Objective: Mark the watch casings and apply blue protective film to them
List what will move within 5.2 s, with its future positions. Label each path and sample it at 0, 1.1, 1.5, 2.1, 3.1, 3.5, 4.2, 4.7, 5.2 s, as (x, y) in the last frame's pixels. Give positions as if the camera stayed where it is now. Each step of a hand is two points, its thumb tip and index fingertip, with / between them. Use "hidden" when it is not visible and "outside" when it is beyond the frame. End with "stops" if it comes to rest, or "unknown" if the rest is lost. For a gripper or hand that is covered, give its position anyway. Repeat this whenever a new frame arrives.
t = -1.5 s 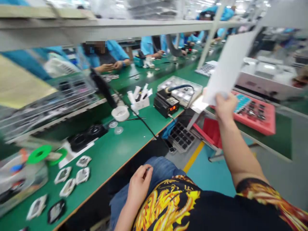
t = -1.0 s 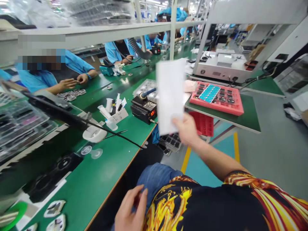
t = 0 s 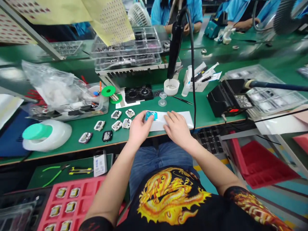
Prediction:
blue protective film piece: (154, 116) (157, 119) (157, 119) (157, 119) (157, 119) (155, 119) (156, 117) (155, 118) (160, 112)
left hand: (153, 115)/(148, 112) (159, 130)/(160, 125) (161, 132)/(161, 126) (161, 131)/(161, 125) (161, 131)/(161, 126) (161, 131)/(161, 125) (162, 131)/(162, 126) (161, 130)/(161, 125) (149, 123)/(148, 117)
right hand: (165, 125)/(165, 116) (159, 115)/(159, 116) (159, 115)/(157, 115) (161, 118)/(161, 116) (159, 120)/(160, 116) (162, 119)/(160, 116) (161, 120)/(160, 116) (161, 119)/(159, 117) (163, 112)/(165, 110)

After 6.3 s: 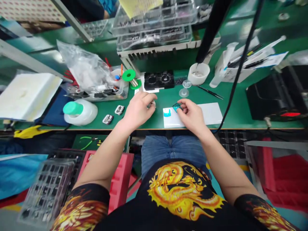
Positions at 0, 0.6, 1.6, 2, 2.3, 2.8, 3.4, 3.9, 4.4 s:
white watch casing: (151, 103) (153, 100) (156, 125) (156, 127) (157, 127) (156, 127) (155, 123) (156, 121) (157, 120)
left hand: (153, 104)/(157, 98) (154, 104)/(157, 98) (159, 131)/(157, 121) (158, 133)/(154, 124) (159, 133)/(155, 124) (160, 132)/(157, 123) (160, 126)/(157, 119) stops
right hand: (179, 110)/(177, 104) (177, 111)/(174, 105) (176, 111)/(175, 106) (176, 110)/(175, 106) (176, 110)/(175, 106) (176, 111)/(175, 103) (181, 106)/(180, 101) (138, 108)/(136, 105) (185, 111)/(185, 110)

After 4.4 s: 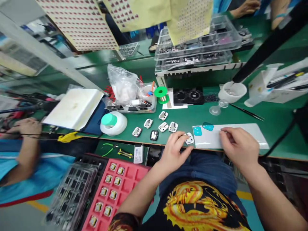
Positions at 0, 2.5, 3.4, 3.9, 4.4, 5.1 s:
black marker pen: hidden hidden (212, 158) (235, 134) (232, 132) (208, 138)
black marker cap: hidden hidden (189, 170) (175, 116) (176, 112) (179, 113)
right hand: (220, 131)/(220, 130) (200, 163)/(199, 154) (206, 156)/(203, 158) (218, 128)/(216, 127) (216, 126)/(213, 126) (198, 135)/(196, 130)

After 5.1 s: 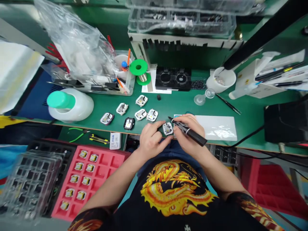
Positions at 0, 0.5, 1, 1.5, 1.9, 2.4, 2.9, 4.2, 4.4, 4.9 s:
black marker pen: (189, 132) (202, 134) (222, 121) (225, 124) (225, 126) (229, 124) (222, 124) (219, 124) stops
left hand: (170, 134)/(161, 139) (166, 131)/(166, 135) (166, 133)/(162, 138) (171, 132)/(161, 141) (170, 132)/(160, 140) (170, 133)/(160, 141) (171, 134)/(161, 140) (170, 131)/(160, 136) stops
right hand: (178, 126)/(177, 121) (188, 132)/(188, 126) (209, 123)/(207, 116) (212, 126)/(208, 118) (213, 123)/(211, 116) (212, 124)/(210, 117) (209, 125)/(207, 118) (209, 125)/(205, 119) (208, 125)/(205, 119) (206, 125)/(204, 119)

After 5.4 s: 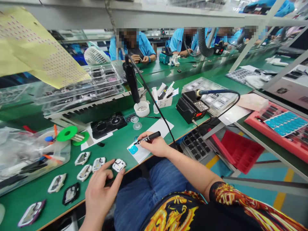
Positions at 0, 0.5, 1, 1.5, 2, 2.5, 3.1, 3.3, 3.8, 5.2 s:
white watch casing: (119, 166) (122, 161) (111, 167) (115, 163) stops
black marker pen: (148, 138) (148, 141) (131, 152) (128, 152) stops
left hand: (123, 170)/(112, 181) (131, 166)/(123, 174) (122, 168)/(115, 171) (120, 167)/(111, 175) (119, 166)/(112, 173) stops
right hand: (140, 144)/(139, 141) (135, 147)/(133, 144) (121, 158)/(120, 155) (117, 161)/(114, 157) stops

